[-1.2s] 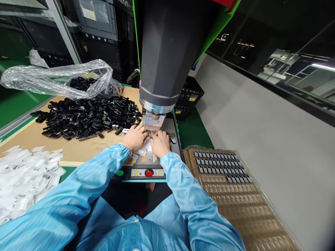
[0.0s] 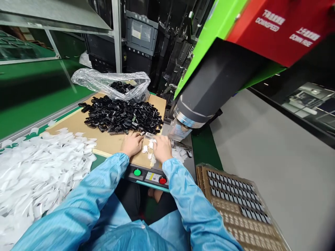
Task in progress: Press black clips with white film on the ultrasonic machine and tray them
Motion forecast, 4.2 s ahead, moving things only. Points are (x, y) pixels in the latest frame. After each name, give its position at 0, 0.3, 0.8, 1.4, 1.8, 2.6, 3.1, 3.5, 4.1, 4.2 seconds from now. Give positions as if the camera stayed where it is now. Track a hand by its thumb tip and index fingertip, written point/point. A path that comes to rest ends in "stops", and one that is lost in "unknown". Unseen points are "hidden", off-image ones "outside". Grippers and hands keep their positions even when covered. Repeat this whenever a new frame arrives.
black plastic clip: (142, 134) (131, 141) (129, 140) (132, 142) (133, 139) (162, 140) (167, 141) (171, 143) stops
black plastic clip: hidden hidden (134, 132) (189, 174) (181, 152) (173, 142) stops
left hand: (142, 139)/(142, 138) (133, 145)/(131, 144) (130, 143)/(129, 143) (132, 145)/(129, 143) (133, 142)/(130, 141) (160, 141)/(159, 139) (169, 146)/(168, 141) (143, 162)/(142, 144) (140, 169)/(140, 148) (145, 167)/(143, 146)
right hand: (154, 143)/(152, 138) (134, 137)/(130, 134) (137, 137)/(138, 135) (189, 176)/(188, 173) (180, 153)/(178, 149) (175, 150)/(171, 141) (174, 150)/(171, 141) (188, 176)/(192, 164) (185, 180)/(189, 166) (183, 173)/(187, 160)

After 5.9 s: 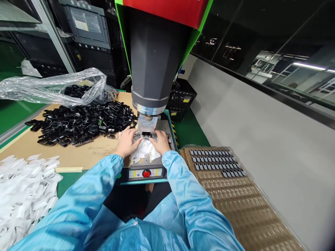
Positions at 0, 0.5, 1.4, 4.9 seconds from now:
black plastic clip: (144, 134) (145, 134) (144, 163) (214, 174)
black plastic clip: (149, 134) (149, 134) (150, 164) hidden
left hand: (142, 139)/(139, 131) (145, 134)/(144, 131) (147, 168)/(146, 161) unknown
right hand: (151, 138)/(153, 132) (149, 134)/(149, 132) (149, 167)/(151, 159) (216, 177)/(217, 173)

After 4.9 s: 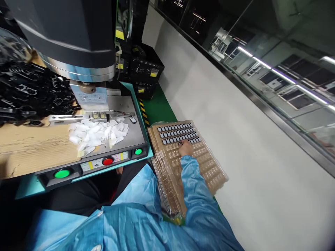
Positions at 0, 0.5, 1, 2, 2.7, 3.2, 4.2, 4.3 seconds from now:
white film piece: hidden hidden hidden hidden hidden (95, 156) (91, 145) (89, 143)
right hand: (182, 146)/(183, 142) (177, 141)/(176, 139) (122, 125)/(119, 121) (127, 124)/(124, 124) (115, 136)/(118, 136) (120, 145)/(113, 140) (120, 138)/(114, 136) (120, 138)/(116, 137)

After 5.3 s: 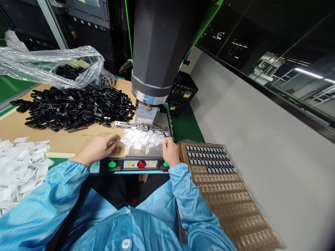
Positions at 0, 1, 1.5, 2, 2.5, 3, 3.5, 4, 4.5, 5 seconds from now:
black plastic clip: hidden hidden hidden (101, 134) (96, 134) (97, 136) (104, 133) (141, 126) stops
black plastic clip: hidden hidden hidden hidden hidden hidden (134, 130) (145, 126) stops
black plastic clip: hidden hidden hidden (113, 123) (113, 123) (103, 126) (100, 128) stops
left hand: (119, 142)/(119, 142) (141, 130)/(144, 128) (111, 125)/(112, 120) (107, 133)/(103, 126) (103, 135)/(98, 131) (103, 139)/(103, 135) (107, 135)/(108, 133) (142, 128)/(142, 125) (133, 133)/(131, 125) (112, 160)/(114, 141)
right hand: (164, 142)/(162, 141) (145, 132)/(144, 125) (146, 131)/(145, 124) (140, 130)/(140, 128) (111, 127)/(110, 122) (110, 129)/(109, 126) (137, 131)/(134, 128) (147, 129)/(147, 125) (158, 138)/(158, 130) (170, 162)/(169, 150)

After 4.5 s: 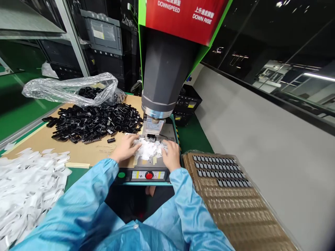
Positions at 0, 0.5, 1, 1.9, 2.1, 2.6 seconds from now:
left hand: (141, 144)/(139, 137) (121, 172)/(123, 152) (125, 170)/(123, 152) (126, 167)/(123, 152) (133, 153)/(130, 144) (153, 139)/(152, 135)
right hand: (164, 149)/(164, 141) (177, 174)/(176, 161) (170, 157)/(172, 149) (162, 156)/(163, 146) (164, 149)/(165, 141) (152, 138)/(155, 133)

